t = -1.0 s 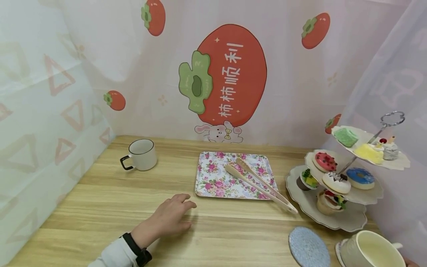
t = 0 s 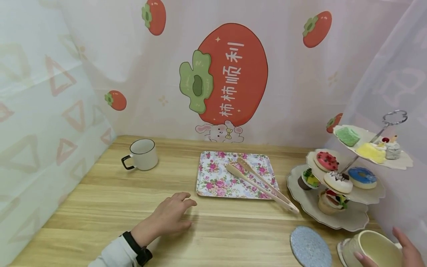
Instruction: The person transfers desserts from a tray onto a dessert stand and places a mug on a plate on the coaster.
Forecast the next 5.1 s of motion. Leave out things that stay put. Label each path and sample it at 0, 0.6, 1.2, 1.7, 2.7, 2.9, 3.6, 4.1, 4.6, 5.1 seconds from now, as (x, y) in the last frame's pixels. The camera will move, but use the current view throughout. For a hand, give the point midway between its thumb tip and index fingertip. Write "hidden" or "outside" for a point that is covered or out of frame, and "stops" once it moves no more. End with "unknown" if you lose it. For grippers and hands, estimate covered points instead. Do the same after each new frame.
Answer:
left hand: (190, 215) (187, 209) (184, 191) (174, 179) (132, 156) (130, 156) (125, 157) (128, 159) stops
right hand: (373, 241) (308, 214) (270, 219) (255, 223) (251, 225) stops

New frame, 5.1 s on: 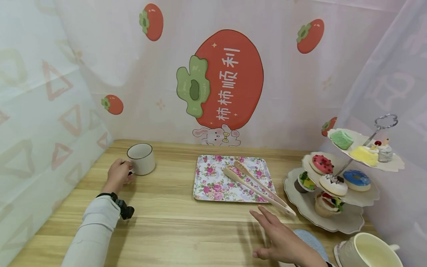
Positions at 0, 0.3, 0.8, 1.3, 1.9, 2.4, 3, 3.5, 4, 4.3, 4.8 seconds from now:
white mug with black rim and handle: (141, 159) (144, 159) (159, 158) (179, 165) (203, 182) (222, 199) (236, 212) (242, 218) (242, 220) (244, 220) (266, 225)
left hand: (125, 164) (128, 163) (140, 161) (159, 168) (182, 180) (201, 194) (214, 205) (219, 210) (219, 211) (221, 211) (214, 212)
right hand: (248, 231) (248, 232) (247, 230) (249, 223) (249, 225) (246, 220) (240, 216) (240, 217) (240, 219) (242, 219) (264, 223)

